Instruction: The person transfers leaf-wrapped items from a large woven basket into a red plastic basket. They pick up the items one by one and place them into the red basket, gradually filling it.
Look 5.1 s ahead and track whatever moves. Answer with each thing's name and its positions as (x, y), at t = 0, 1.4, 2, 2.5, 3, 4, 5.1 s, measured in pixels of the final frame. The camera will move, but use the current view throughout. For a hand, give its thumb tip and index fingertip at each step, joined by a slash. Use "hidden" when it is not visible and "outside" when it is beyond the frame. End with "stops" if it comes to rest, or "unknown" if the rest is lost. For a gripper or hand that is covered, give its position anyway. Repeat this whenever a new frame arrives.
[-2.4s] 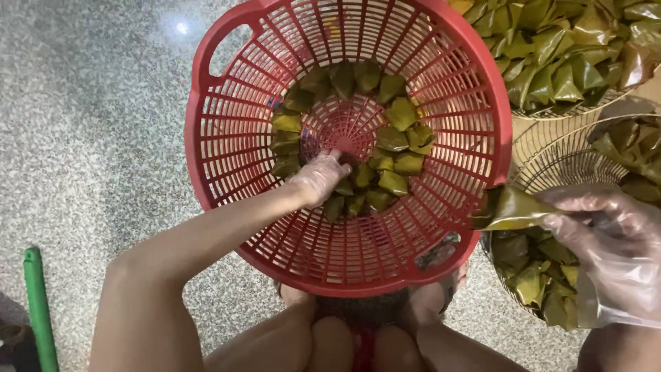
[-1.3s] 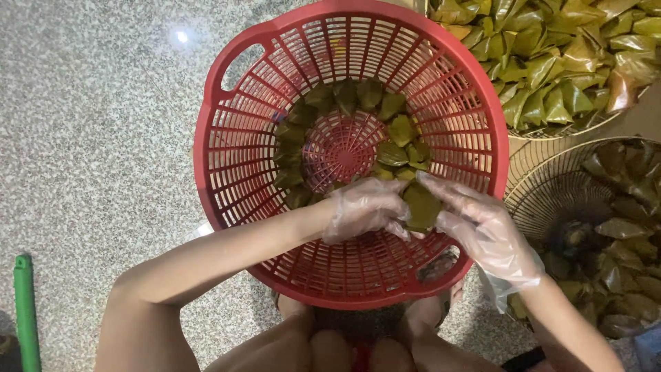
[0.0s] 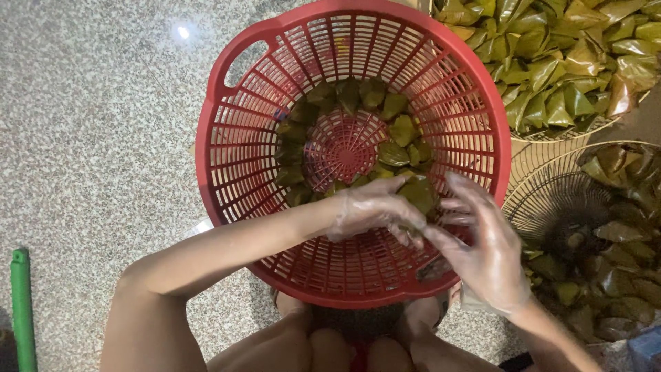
leaf-wrapped pyramid cake: (417, 194) (421, 178) hidden hidden hidden hidden hidden
leaf-wrapped pyramid cake: hidden hidden (519, 235) (525, 229) (546, 229) hidden hidden
left hand: (416, 218)/(426, 187) (407, 196)/(430, 154) (322, 172)/(332, 177) (310, 157)/(326, 153) (341, 164)/(353, 157) (305, 150)/(315, 134) (360, 191)/(389, 184)
right hand: (425, 232)/(442, 193) (439, 212)/(461, 175) (609, 216)/(622, 201) (521, 257)/(525, 242) (561, 247)/(554, 222) (320, 170)/(328, 162) (548, 230)/(563, 229)

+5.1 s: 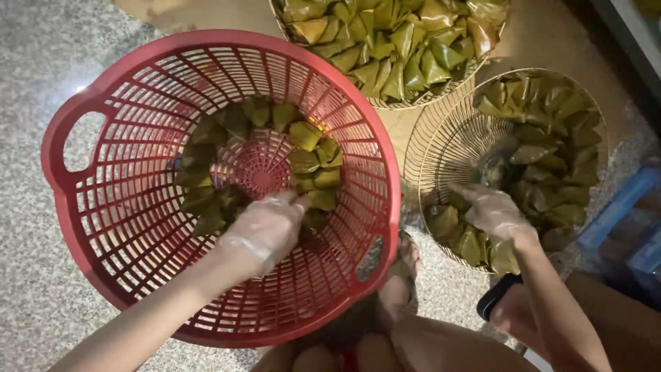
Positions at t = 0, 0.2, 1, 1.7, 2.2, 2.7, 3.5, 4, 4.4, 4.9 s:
leaf-wrapped pyramid cake: (458, 202) (456, 202) (224, 186) hidden hidden hidden hidden hidden hidden hidden
leaf-wrapped pyramid cake: hidden hidden hidden hidden (476, 214) (489, 205) (316, 266) (281, 271) hidden hidden
left hand: (268, 225)/(299, 204) (291, 224)/(310, 203) (222, 184)/(232, 173) (226, 190)/(233, 182) (216, 192)/(242, 169) (290, 251)/(331, 217) (302, 288)/(303, 277) (274, 281)/(275, 236) (219, 175)/(235, 158) (227, 176)/(222, 145)
right hand: (470, 186)/(478, 183) (472, 205)/(462, 188) (410, 207)/(405, 185) (496, 210)/(503, 192) (484, 229)/(475, 206) (502, 207)/(503, 189) (328, 286)/(294, 260) (304, 271)/(279, 195) (401, 227)/(400, 166) (463, 234)/(461, 206)

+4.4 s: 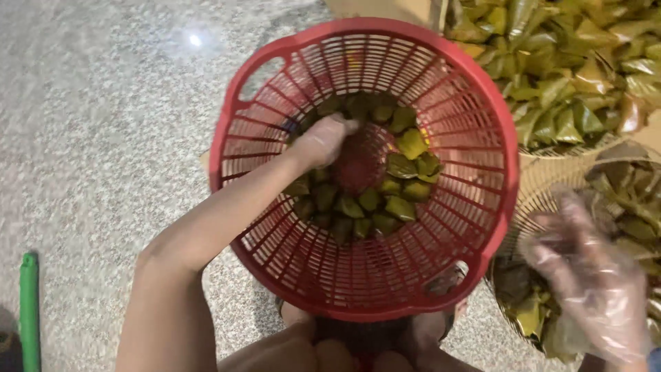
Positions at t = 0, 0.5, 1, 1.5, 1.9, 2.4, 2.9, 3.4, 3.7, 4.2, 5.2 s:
leaf-wrapped pyramid cake: hidden (515, 274) (515, 272) (514, 256) (396, 190) (334, 151) (323, 153) hidden hidden hidden (359, 124)
leaf-wrapped pyramid cake: hidden hidden hidden (564, 277) (441, 211) (393, 146) (377, 151) (384, 149) (375, 138) hidden hidden
left hand: (334, 140)/(353, 131) (337, 145)/(344, 116) (351, 151)/(361, 120) (503, 300)/(548, 218) (416, 229)/(413, 183) (359, 184)/(348, 125) (348, 168)/(341, 128) (359, 104)/(367, 106) (367, 98)/(370, 103) (354, 101)/(361, 102) (349, 105)/(356, 101)
right hand: (536, 247)/(567, 190) (543, 286)/(546, 259) (521, 270)/(525, 261) (592, 315)/(609, 294) (436, 232)/(449, 198) (378, 173)/(391, 124) (380, 174)/(385, 148) (385, 161)/(392, 149) (371, 149)/(383, 136) (350, 141)/(378, 121) (371, 142)/(382, 117)

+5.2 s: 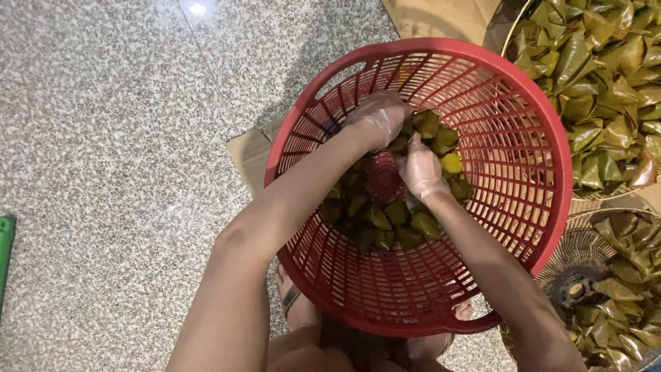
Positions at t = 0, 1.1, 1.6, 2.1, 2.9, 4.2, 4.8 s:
leaf-wrapped pyramid cake: hidden hidden hidden (630, 240) (609, 248) (458, 234) (466, 231)
left hand: (394, 121)/(400, 118) (415, 182)/(414, 165) (397, 168)/(408, 151) (418, 195)/(438, 163) (455, 220)/(474, 189) (466, 261)/(478, 216) (460, 257)/(471, 217)
right hand: (401, 160)/(416, 136) (551, 277)/(551, 251) (651, 315)/(658, 296) (647, 282)/outside (613, 272)/(620, 270) (479, 257)/(479, 248) (501, 242)/(504, 241)

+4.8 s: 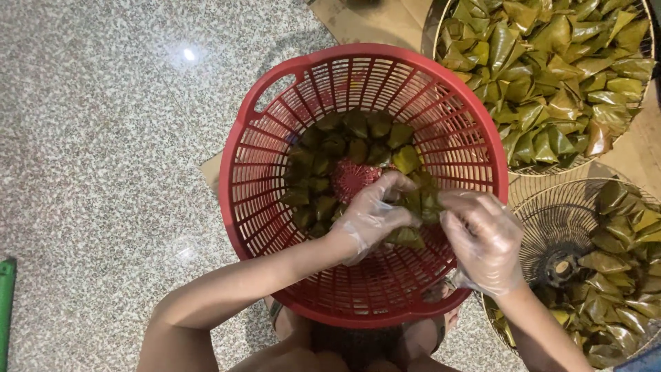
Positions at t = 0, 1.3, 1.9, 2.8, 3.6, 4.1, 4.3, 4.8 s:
leaf-wrapped pyramid cake: (410, 202) (401, 232) hidden hidden hidden hidden hidden hidden
leaf-wrapped pyramid cake: (431, 204) (435, 184) (385, 159) (356, 171) hidden hidden hidden hidden
leaf-wrapped pyramid cake: hidden hidden hidden hidden hidden (552, 211) (466, 233) (417, 199)
left hand: (410, 226)/(416, 190) (424, 221)/(423, 180) (363, 180)/(356, 152) (349, 179)/(357, 155) (334, 189)/(353, 182) (340, 201)/(364, 176) (385, 241)/(441, 184) (419, 228)/(441, 177)
right hand: (443, 207)/(442, 204) (436, 223)/(439, 218) (398, 171)/(384, 143) (437, 203)/(423, 175) (461, 240)/(455, 235) (529, 232)/(541, 197) (494, 244)/(489, 202) (434, 197)/(425, 178)

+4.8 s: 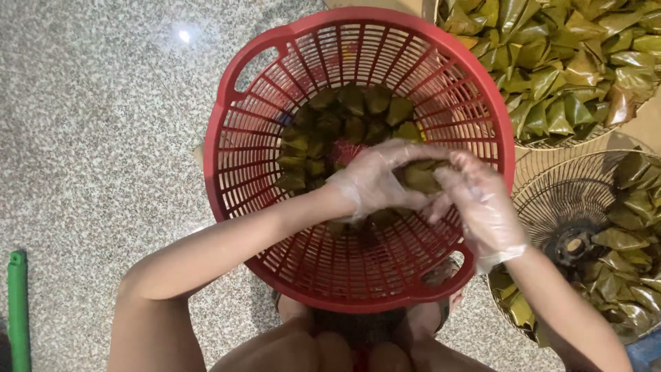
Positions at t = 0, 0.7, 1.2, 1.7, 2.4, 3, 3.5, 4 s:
leaf-wrapped pyramid cake: (421, 177) (369, 152) hidden hidden hidden hidden hidden hidden
leaf-wrapped pyramid cake: hidden (656, 173) (638, 175) (621, 204) (415, 178) (393, 150) (416, 171) (359, 148)
left hand: (423, 207)/(447, 152) (368, 154)/(374, 143) (365, 146)/(360, 145) (465, 213)/(487, 159) (409, 191)/(426, 161) (399, 184)/(416, 131) (392, 201)/(416, 120) (346, 157)/(364, 142)
right hand: (439, 174)/(430, 154) (644, 231)/(658, 222) (604, 184)/(649, 174) (564, 214)/(639, 197) (405, 224)/(448, 161) (408, 173)/(409, 129) (430, 153)/(423, 146) (535, 147)/(541, 123)

